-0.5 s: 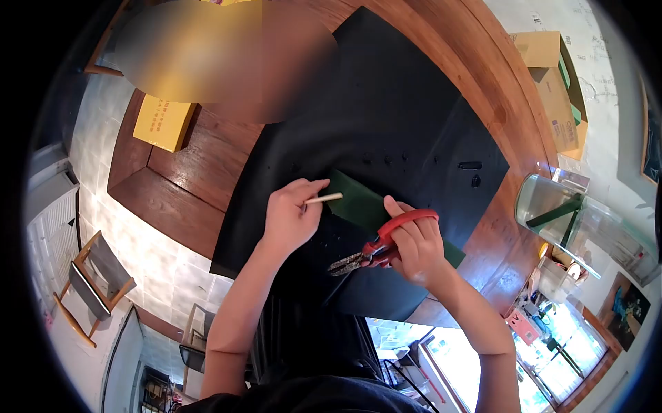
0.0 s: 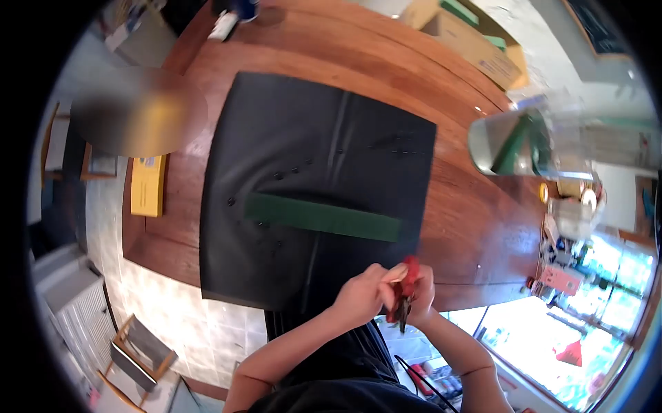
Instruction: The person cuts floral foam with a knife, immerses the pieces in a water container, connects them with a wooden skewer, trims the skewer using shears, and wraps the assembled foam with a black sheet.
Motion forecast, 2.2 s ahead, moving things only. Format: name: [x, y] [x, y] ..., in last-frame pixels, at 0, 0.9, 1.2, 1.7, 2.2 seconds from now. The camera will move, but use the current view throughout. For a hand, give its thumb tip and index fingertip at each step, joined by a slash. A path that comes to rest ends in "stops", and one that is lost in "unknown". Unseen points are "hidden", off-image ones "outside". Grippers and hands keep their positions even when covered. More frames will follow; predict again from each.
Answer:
red-handled shears: [403, 294] [464, 356] [483, 332] [489, 292] hidden
left hand: [389, 289]/[388, 282] [443, 307]/[440, 308] [435, 319]/[433, 317] [260, 136]/[259, 106] [288, 101]/[290, 85]
right hand: [379, 288]/[401, 272] [455, 353]/[456, 354] [467, 332]/[478, 328] [470, 249]/[483, 231] [416, 138]/[421, 129]

